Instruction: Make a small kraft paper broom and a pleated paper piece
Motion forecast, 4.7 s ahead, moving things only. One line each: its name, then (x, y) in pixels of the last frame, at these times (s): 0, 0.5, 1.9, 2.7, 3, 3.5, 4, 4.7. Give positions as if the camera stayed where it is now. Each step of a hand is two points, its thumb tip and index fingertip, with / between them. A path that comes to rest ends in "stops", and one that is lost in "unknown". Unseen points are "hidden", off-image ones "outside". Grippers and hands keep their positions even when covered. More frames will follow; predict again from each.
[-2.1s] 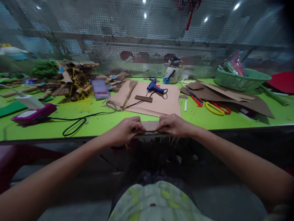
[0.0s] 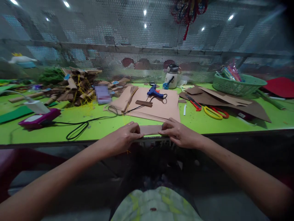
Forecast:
left hand: (134, 140)/(144, 140) (144, 139)/(143, 140) (148, 128)/(147, 130) (144, 132)/(148, 132) (143, 134)/(146, 133) (144, 132)/(148, 128) (151, 124)/(148, 130) (151, 127)/(149, 132)
right hand: (171, 136)/(160, 136) (163, 136)/(162, 139) (159, 128)/(155, 131) (160, 132)/(158, 134) (171, 129)/(167, 131) (152, 125)/(159, 131) (153, 126)/(156, 128) (155, 127)/(153, 128)

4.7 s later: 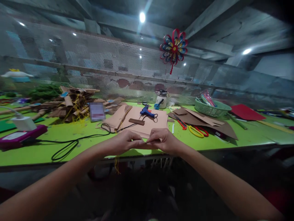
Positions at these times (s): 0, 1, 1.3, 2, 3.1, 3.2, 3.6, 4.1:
left hand: (144, 145)/(142, 150) (144, 148)/(134, 152) unknown
right hand: (148, 144)/(146, 146) (155, 146)/(155, 147) (154, 146)/(152, 148) (148, 146)/(148, 146) (151, 151)/(150, 156) (152, 151)/(150, 157) (150, 150)/(149, 151) (151, 149)/(150, 151)

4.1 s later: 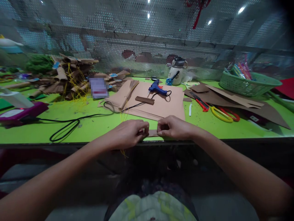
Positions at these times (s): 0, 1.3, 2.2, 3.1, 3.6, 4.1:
left hand: (144, 134)/(144, 137) (138, 139)/(150, 140) (141, 139)/(139, 141) (150, 133)/(148, 136) (149, 135)/(148, 138) (144, 138)/(146, 139)
right hand: (162, 134)/(160, 136) (170, 138)/(157, 140) (165, 137)/(165, 139) (163, 134)/(161, 135) (161, 135)/(160, 140) (161, 137)/(162, 139)

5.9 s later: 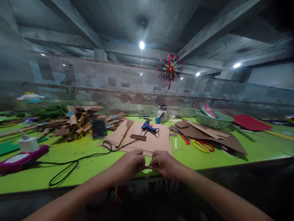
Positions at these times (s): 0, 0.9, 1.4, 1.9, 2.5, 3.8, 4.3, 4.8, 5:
pleated kraft paper strip: (147, 168) (145, 173) (145, 174) (147, 172) (148, 172) (147, 171) (146, 173) stops
left hand: (143, 166)/(142, 170) (136, 177)/(147, 175) (139, 173)/(140, 176) (140, 171)/(144, 172) (139, 173)/(145, 174) (138, 172)/(144, 173) (137, 177)/(144, 177) (130, 180)/(135, 182) (129, 180)/(135, 182)
right hand: (152, 167)/(149, 169) (155, 174)/(142, 175) (151, 172)/(148, 175) (153, 171)/(150, 175) (155, 170)/(155, 174) (155, 170)/(150, 170) (160, 171)/(148, 175) (169, 177)/(155, 174) (166, 178)/(157, 177)

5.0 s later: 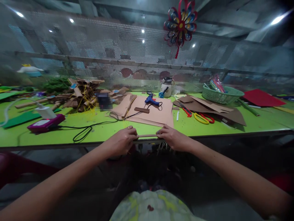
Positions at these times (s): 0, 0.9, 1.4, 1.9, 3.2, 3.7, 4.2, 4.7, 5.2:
pleated kraft paper strip: (147, 136) (147, 131) (154, 148) (155, 155) hidden hidden (141, 125) (143, 126) (144, 129)
left hand: (134, 140)/(138, 142) (142, 132)/(141, 135) (150, 147)/(147, 150) (146, 155)/(148, 160) unknown
right hand: (165, 140)/(157, 139) (152, 132)/(152, 133) (158, 147)/(160, 150) (168, 156)/(163, 162) unknown

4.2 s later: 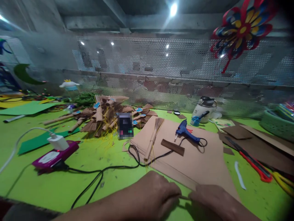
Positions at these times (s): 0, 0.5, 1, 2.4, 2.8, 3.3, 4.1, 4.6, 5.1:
pleated kraft paper strip: (184, 198) (188, 200) stops
left hand: (175, 201)/(171, 208) (177, 203)/(175, 206) (176, 209)/(174, 206) (174, 207)/(172, 207) (175, 208)/(173, 205) (176, 207)/(173, 205) (176, 209)/(173, 206) (175, 206)/(173, 206) (177, 207)/(174, 204)
right hand: (198, 209)/(193, 212) (145, 139)/(138, 134) (133, 138)/(128, 130) (138, 135)/(132, 126) (134, 138)/(129, 128) (133, 139)/(129, 128) (133, 139)/(129, 129) (135, 137)/(129, 126) (132, 139)/(128, 128)

